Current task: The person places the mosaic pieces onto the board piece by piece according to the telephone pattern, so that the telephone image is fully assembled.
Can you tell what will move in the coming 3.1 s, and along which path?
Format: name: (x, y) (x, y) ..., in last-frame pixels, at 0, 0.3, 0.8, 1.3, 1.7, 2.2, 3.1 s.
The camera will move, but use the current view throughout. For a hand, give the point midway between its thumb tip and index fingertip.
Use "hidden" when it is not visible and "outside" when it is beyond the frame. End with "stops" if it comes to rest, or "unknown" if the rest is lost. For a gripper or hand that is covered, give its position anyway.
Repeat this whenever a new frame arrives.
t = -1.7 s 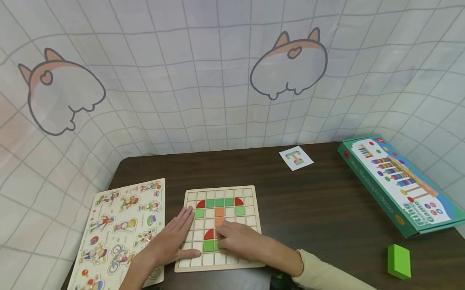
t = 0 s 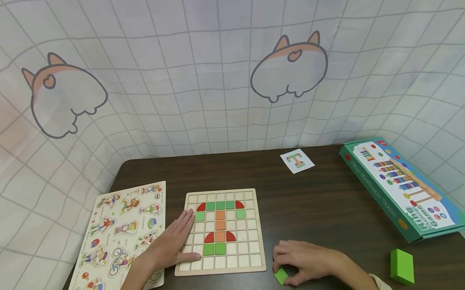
green square mosaic tile: (281, 275) (281, 269) (253, 250) (239, 249) (229, 249) stops
right hand: (277, 274) (276, 266) (250, 248) (230, 247) (231, 250) (229, 254) (241, 221)

